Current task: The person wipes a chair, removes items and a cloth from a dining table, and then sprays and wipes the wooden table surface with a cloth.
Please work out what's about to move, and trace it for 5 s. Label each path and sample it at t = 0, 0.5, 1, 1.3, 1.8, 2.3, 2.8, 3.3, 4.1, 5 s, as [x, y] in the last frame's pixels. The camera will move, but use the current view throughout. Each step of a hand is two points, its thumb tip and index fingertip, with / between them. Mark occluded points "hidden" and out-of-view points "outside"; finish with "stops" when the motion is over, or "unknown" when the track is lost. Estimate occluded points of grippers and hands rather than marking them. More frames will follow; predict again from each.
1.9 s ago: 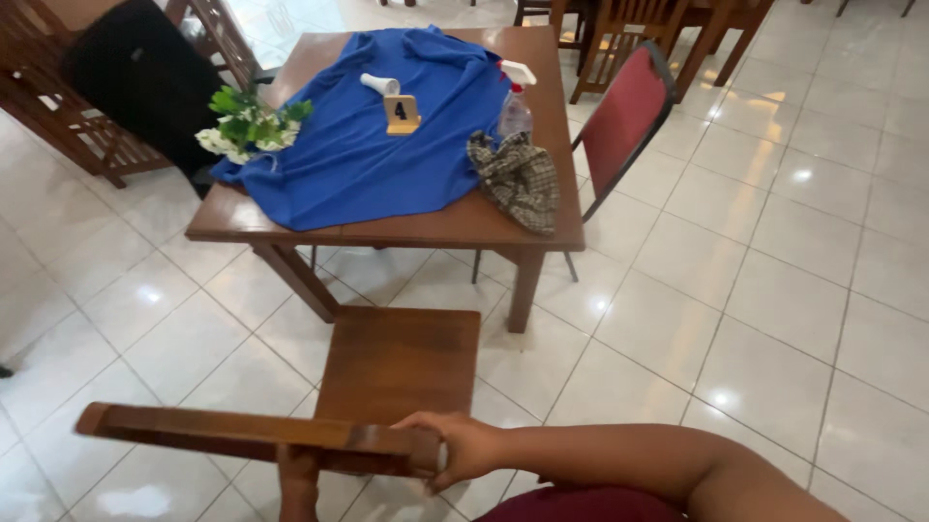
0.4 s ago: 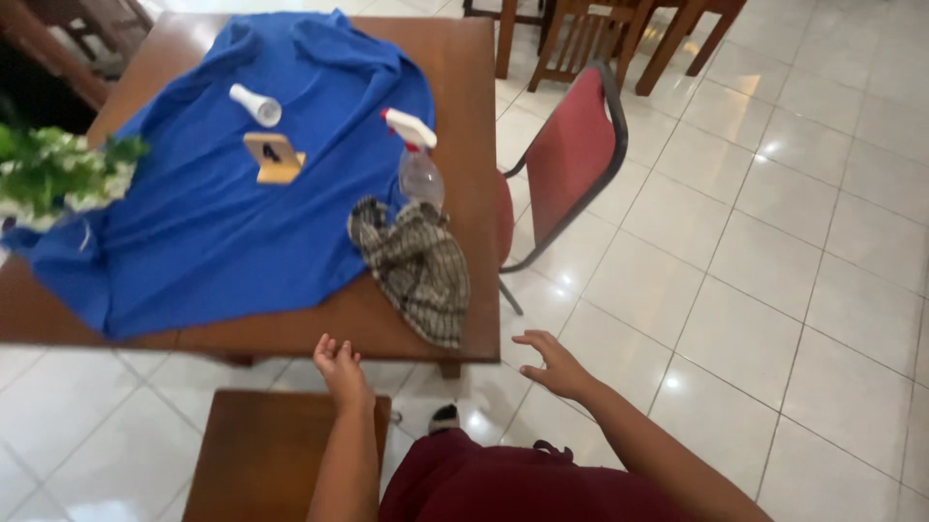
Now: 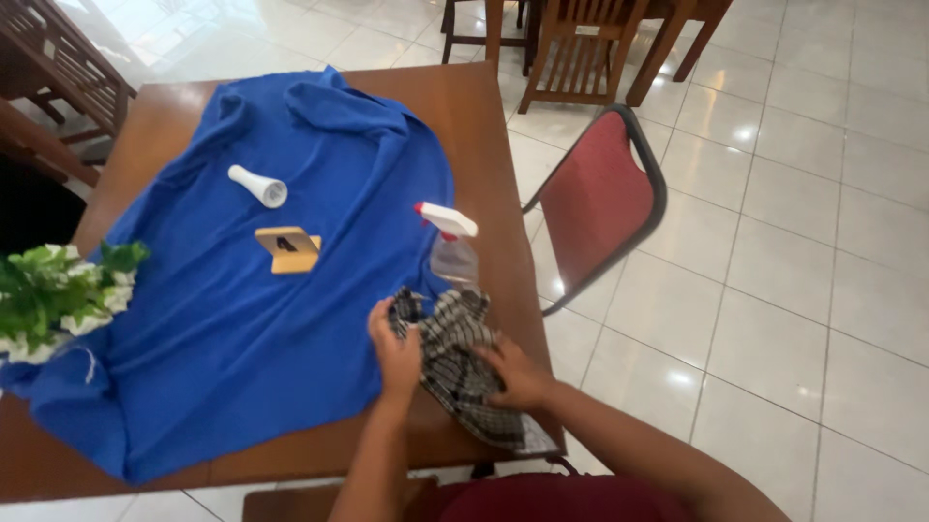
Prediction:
clear spray bottle with white trigger: [453, 249] [435, 254] [484, 244] [440, 256] [371, 294] outside outside outside hidden hidden
checkered cloth: [462, 360] [443, 358] [465, 337] [465, 337] [448, 378] [400, 342] [436, 316] stops
left hand: [410, 327]/[386, 303] [453, 284]/[404, 250] [509, 264]/[466, 236] [464, 269]/[429, 250] [401, 296]/[366, 280] outside outside outside [402, 480]/[393, 457] [467, 415]/[423, 376]
right hand: [490, 399]/[478, 338] [466, 374]/[473, 348] [493, 390]/[502, 345] [472, 389]/[476, 338] [487, 368]/[469, 345] [426, 339]/[429, 288] [401, 472]/[370, 440] [402, 484]/[371, 453] [479, 459]/[449, 432] [510, 442]/[478, 412]

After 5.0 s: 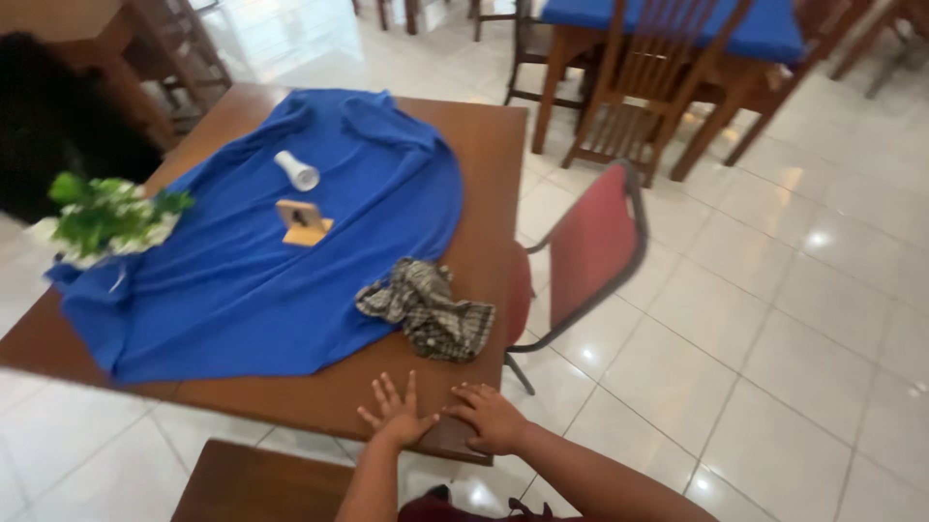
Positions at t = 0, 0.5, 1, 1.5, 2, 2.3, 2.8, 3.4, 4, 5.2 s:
wooden number 4 table sign: [302, 222] [302, 222] [302, 222] [305, 241] [252, 280] [280, 429] outside outside hidden hidden
left hand: [438, 416]/[407, 370] [422, 437]/[410, 411] [321, 315]/[296, 293] [338, 251]/[287, 236] [290, 286]/[222, 282] [318, 434]/[242, 440] outside outside [320, 398]/[294, 374] [144, 209]/[112, 200]
right hand: [469, 445]/[446, 409] [407, 374]/[393, 361] [397, 329]/[387, 304] [400, 333]/[392, 307] [393, 320]/[383, 295] [396, 314]/[386, 300] [331, 407]/[310, 388] [323, 414]/[305, 390] [359, 360]/[347, 339] [329, 320]/[321, 294]

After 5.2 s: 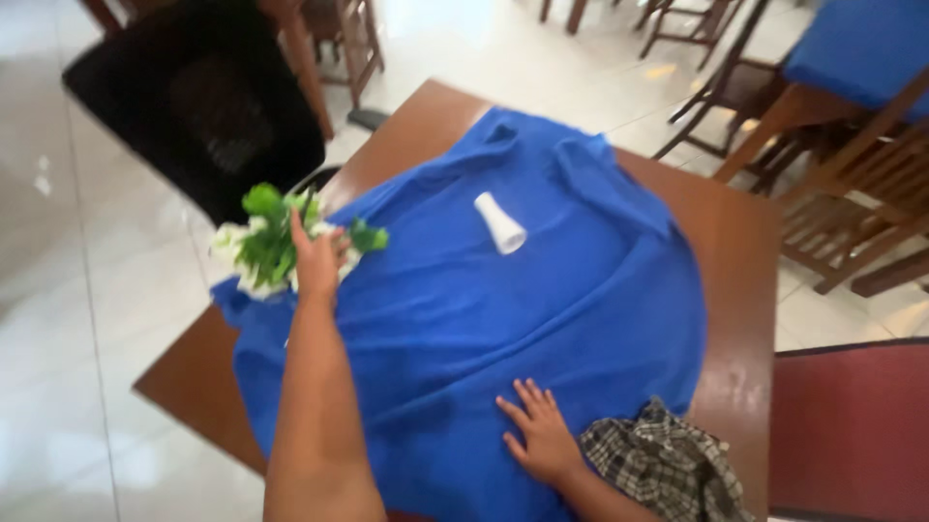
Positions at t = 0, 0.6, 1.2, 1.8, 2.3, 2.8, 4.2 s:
bunch of white artificial flowers: [287, 242] [376, 312] [373, 351] [371, 366] [369, 369] outside outside
small white vase: [501, 223] [501, 223] [501, 223] [494, 237] [563, 422] outside outside
left hand: [328, 234]/[293, 212] [447, 393]/[415, 374] [457, 424]/[426, 411] [463, 442]/[428, 425] [438, 443]/[429, 429] outside outside
right hand: [508, 434]/[504, 395] [523, 401]/[518, 380] [517, 289]/[522, 262] [506, 255]/[516, 237] [600, 438]/[568, 412] outside/[535, 516] outside

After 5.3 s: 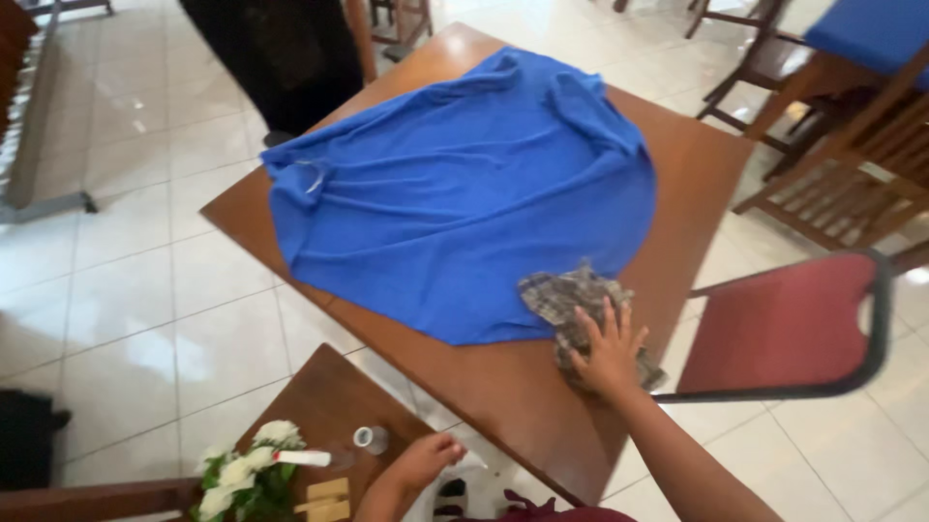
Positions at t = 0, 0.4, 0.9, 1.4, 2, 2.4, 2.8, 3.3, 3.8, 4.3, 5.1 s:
checkered cloth: [585, 322] [581, 336] [588, 336] [581, 336] [636, 319] [695, 214] [635, 193] [653, 209] stops
blue tablecloth: [464, 196] [464, 196] [464, 196] [464, 196] [450, 209] [451, 220] [455, 218] [453, 234] [446, 265] [440, 247] [420, 255]
left hand: [458, 449]/[462, 453] [549, 374]/[544, 342] [548, 390]/[540, 345] [546, 383]/[537, 352] [585, 371]/[585, 328] [534, 379]/[523, 364] [538, 376]/[516, 356] [507, 409]/[479, 396] [440, 444]/[417, 440] [528, 338]/[508, 320] [537, 365]/[526, 332]
right hand: [575, 354]/[580, 306] [611, 399]/[604, 380] [587, 382]/[600, 321] [586, 369]/[583, 343] [689, 320]/[672, 312] [731, 220]/[717, 211] [640, 231]/[650, 202] [597, 286]/[578, 255] [569, 307]/[562, 291] [596, 379]/[592, 371] [518, 263]/[511, 232]

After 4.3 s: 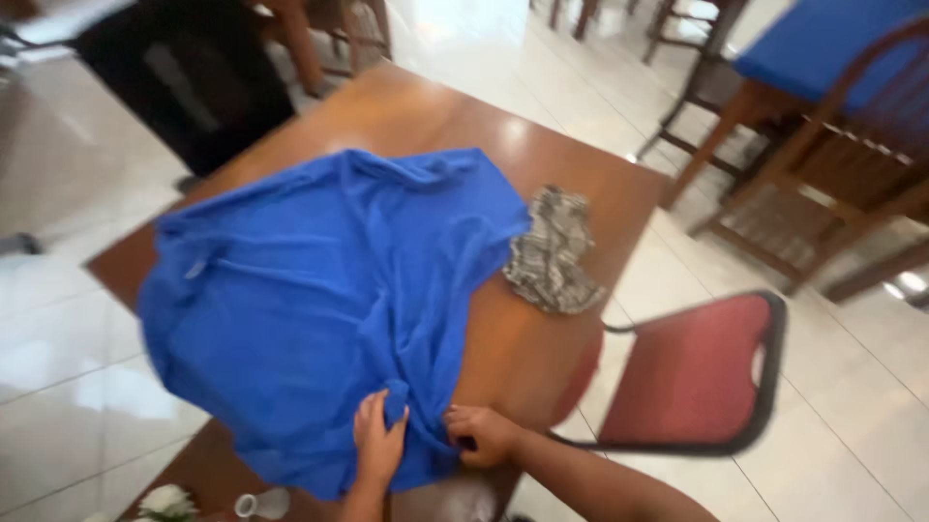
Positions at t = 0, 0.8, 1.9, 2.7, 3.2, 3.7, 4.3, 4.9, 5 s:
blue tablecloth: [327, 304] [318, 300] [409, 439] outside outside outside outside outside outside
left hand: [406, 404]/[385, 385] [419, 431]/[408, 396] outside/[475, 488] outside [682, 508]/[683, 496] outside outside outside outside
right hand: [469, 451]/[464, 443] [416, 316]/[408, 284] [525, 499]/[506, 478] outside outside outside outside outside outside

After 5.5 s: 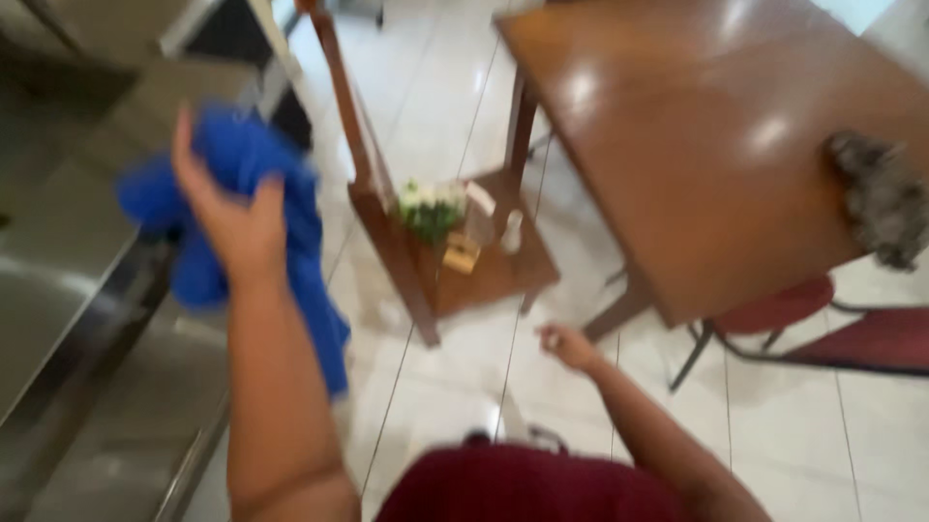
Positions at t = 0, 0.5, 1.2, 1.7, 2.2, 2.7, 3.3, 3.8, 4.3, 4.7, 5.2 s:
clear spray bottle with white trigger: [479, 213] [479, 213] [479, 213] [479, 213] [479, 213] [479, 213] [479, 213] [479, 213] [472, 234] [463, 202] [648, 195]
checkered cloth: [881, 196] [881, 196] [881, 196] [881, 196] [881, 196] [850, 202] [718, 240] [722, 269] stops
blue tablecloth: [254, 210] [326, 197] stops
left hand: [272, 181]/[194, 130] [435, 190]/[412, 139] [671, 339]/[653, 330] [700, 323]/[712, 299] [734, 323]/[738, 276] [726, 328]/[726, 283] [690, 286]/[687, 276] [472, 235]/[475, 213] [460, 227]/[466, 224] [447, 196]/[446, 186] [616, 178]/[642, 164]
right hand: [539, 345]/[535, 333] [564, 357]/[564, 343] [728, 417]/[726, 440] [847, 433]/[838, 442] [821, 332]/[825, 323] [797, 231]/[829, 208] [681, 274]/[681, 249] [673, 270]/[685, 249] [654, 279]/[676, 257] [651, 271]/[678, 246] [618, 244]/[650, 170]

